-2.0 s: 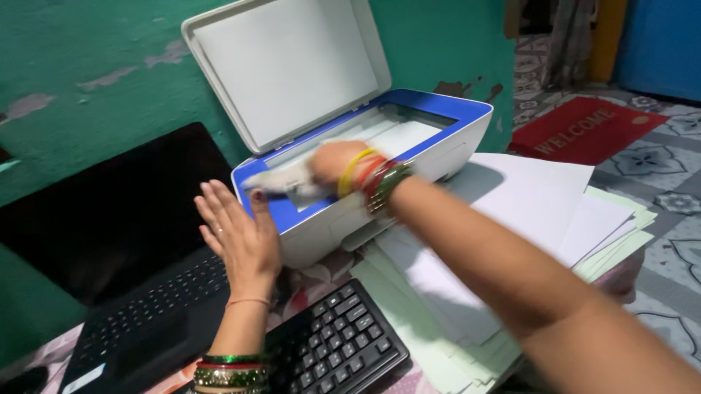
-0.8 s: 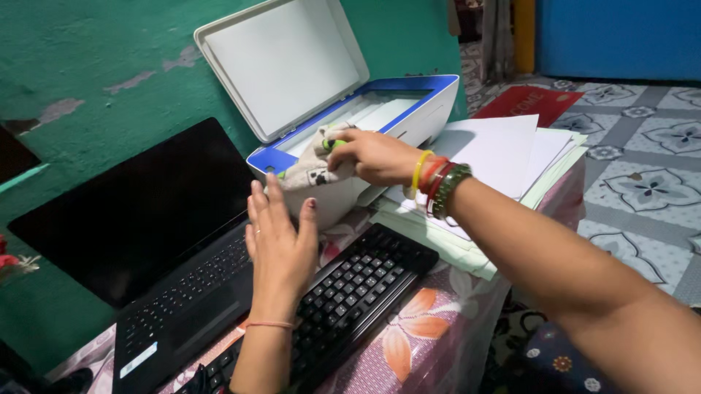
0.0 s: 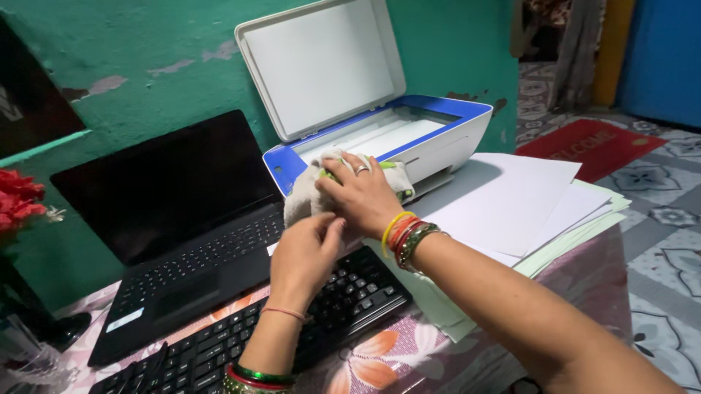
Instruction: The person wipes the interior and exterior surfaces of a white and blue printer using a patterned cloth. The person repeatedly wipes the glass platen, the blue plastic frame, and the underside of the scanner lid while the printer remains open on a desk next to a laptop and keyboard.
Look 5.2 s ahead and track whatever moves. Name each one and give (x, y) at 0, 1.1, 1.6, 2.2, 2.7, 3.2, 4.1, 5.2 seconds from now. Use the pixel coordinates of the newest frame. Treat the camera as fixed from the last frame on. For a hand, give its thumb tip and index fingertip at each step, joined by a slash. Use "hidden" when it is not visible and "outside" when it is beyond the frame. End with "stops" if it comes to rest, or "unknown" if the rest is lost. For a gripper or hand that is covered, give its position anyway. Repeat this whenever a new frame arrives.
off-white cloth with green pattern: (323, 186) (331, 174) (337, 171) (388, 159) (345, 177) (398, 161) (412, 158) (385, 149)
left hand: (338, 223)/(333, 217) (305, 196)/(275, 179) (309, 198)/(279, 180) (300, 198)/(275, 184) (289, 199)/(270, 188) (292, 198)/(275, 190) (289, 197)/(277, 191) (327, 219)/(266, 190)
right hand: (333, 209)/(320, 183) (327, 219)/(306, 211) (334, 214)/(326, 206) (387, 169)/(390, 156) (332, 215)/(321, 206) (399, 167)/(403, 152) (402, 154)/(416, 140) (371, 160)/(401, 123)

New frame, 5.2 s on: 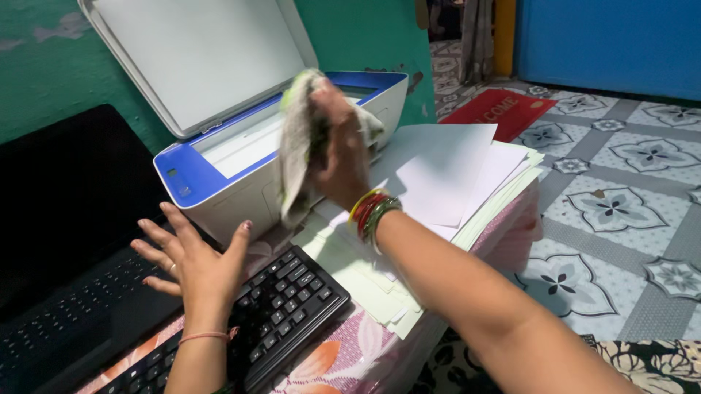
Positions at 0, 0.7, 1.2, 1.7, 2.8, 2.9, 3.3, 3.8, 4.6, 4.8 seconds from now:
off-white cloth with green pattern: (307, 137) (322, 148) (256, 182) (333, 144) (260, 148) (288, 123) (202, 209) (278, 161) (223, 156) (245, 145)
left hand: (250, 229)/(164, 206) (260, 238)/(169, 209) (233, 220)/(173, 213) (230, 219)/(170, 211) (208, 225)/(179, 210) (205, 224)/(177, 209) (143, 231)/(143, 213) (125, 237)/(132, 220) (186, 185)/(131, 154) (193, 180)/(137, 149)
right hand: (292, 153)/(319, 103) (312, 156)/(341, 108) (249, 220)/(228, 198) (322, 156)/(353, 107) (272, 148)/(258, 127) (297, 126)/(288, 106) (202, 226)/(199, 180) (309, 177)/(260, 128) (205, 205)/(206, 161) (246, 175)/(245, 138)

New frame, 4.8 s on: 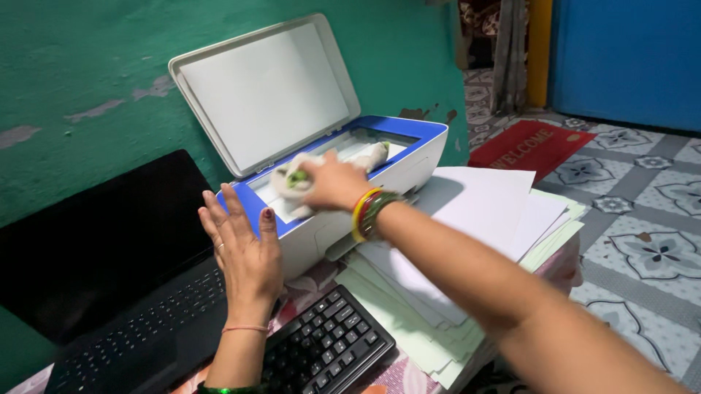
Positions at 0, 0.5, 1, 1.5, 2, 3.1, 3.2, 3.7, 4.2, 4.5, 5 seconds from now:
off-white cloth with green pattern: (301, 178) (389, 138) (266, 194) (395, 103) (369, 148) (391, 127) (377, 131) (309, 158) (363, 130) (240, 176) (354, 118)
left hand: (269, 214)/(224, 187) (276, 201)/(241, 179) (258, 193)/(226, 172) (284, 189)/(255, 174) (257, 184)/(243, 171) (259, 185)/(237, 175) (255, 184)/(235, 173) (239, 181)/(223, 178) (223, 170)/(224, 175) (223, 174)/(233, 179) (230, 177)/(233, 182)
right hand: (302, 205)/(301, 172) (380, 155)/(388, 132) (270, 217)/(263, 192) (406, 108)/(399, 90) (360, 153)/(372, 134) (390, 139)/(396, 130) (360, 145)/(367, 138) (312, 177)/(302, 170) (335, 163)/(337, 159) (263, 187)/(270, 184) (348, 129)/(361, 122)

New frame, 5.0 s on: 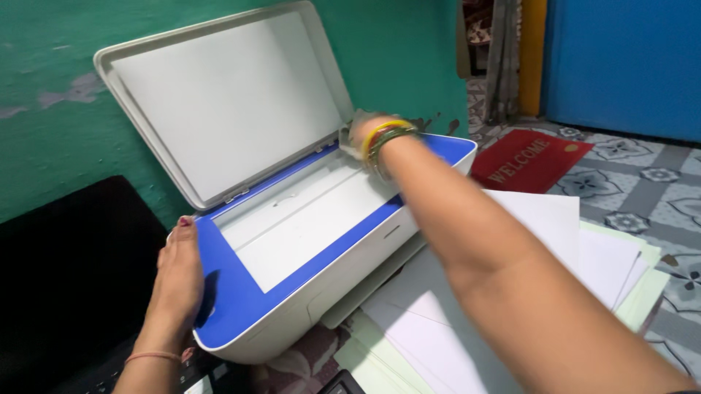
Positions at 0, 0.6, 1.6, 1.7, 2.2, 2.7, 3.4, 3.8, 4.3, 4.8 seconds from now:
off-white cloth with green pattern: (355, 134) (254, 214) (296, 239) (349, 194) (200, 292) (263, 233) (301, 335) (250, 312) (346, 283) (304, 323)
left hand: (181, 220)/(190, 220) (154, 226)/(195, 240) (120, 327)/(160, 289) (136, 339)/(151, 299) (239, 377)/(159, 324) (174, 373)/(160, 318) outside/(145, 326) outside/(170, 318) outside/(178, 321) outside/(178, 331)
right hand: (348, 148)/(363, 139) (280, 219)/(255, 219) (312, 252)/(297, 230) (356, 213)/(351, 194) (201, 303)/(200, 275) (270, 244)/(272, 219) (357, 365)/(343, 372) outside/(242, 385) (374, 325)/(351, 340) (333, 361)/(310, 375)

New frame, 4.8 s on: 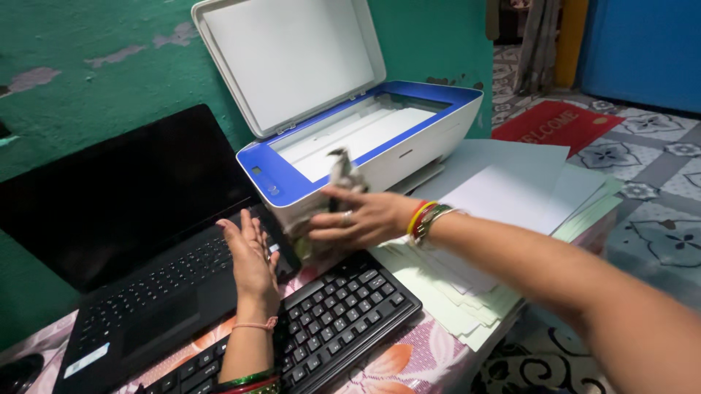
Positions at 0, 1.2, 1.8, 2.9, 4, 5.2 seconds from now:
off-white cloth with green pattern: (329, 208) (240, 219) (257, 220) (242, 182) (227, 175) (374, 104)
left hand: (218, 226)/(245, 210) (220, 215)/(230, 201) (235, 211)/(237, 199) (237, 164)/(245, 176) (181, 156)/(216, 133) (301, 197)/(243, 165)
right hand: (347, 234)/(332, 242) (193, 201)/(194, 178) (250, 188)/(262, 183) (276, 196)/(262, 180) (246, 150)/(271, 122) (385, 115)/(382, 100)

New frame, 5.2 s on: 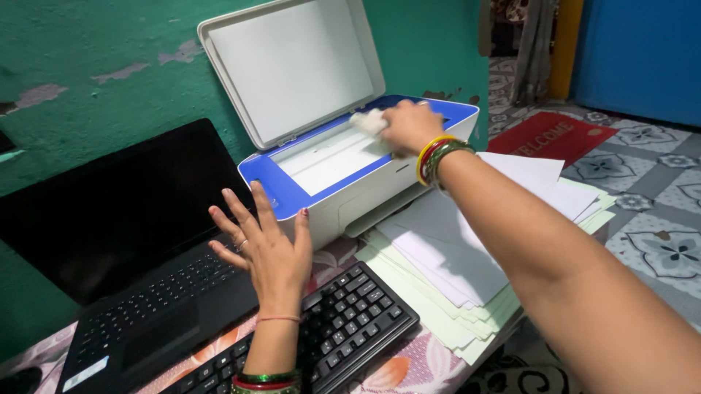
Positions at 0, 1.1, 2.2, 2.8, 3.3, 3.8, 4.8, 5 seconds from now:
off-white cloth with green pattern: (375, 124) (409, 114) (355, 142) (399, 113) (271, 174) (404, 109) (358, 162) (316, 208)
left hand: (306, 213)/(251, 183) (314, 219)/(273, 193) (325, 229)/(265, 195) (325, 230)/(259, 198) (329, 238)/(257, 203) (327, 234)/(259, 202) (310, 231)/(258, 205) (261, 216)/(262, 203)
right hand: (386, 134)/(383, 120) (409, 119)/(423, 114) (336, 166)/(330, 152) (402, 129)/(394, 113) (284, 192)/(280, 180) (399, 113)/(408, 109) (379, 196)/(354, 164) (345, 232)/(321, 225)

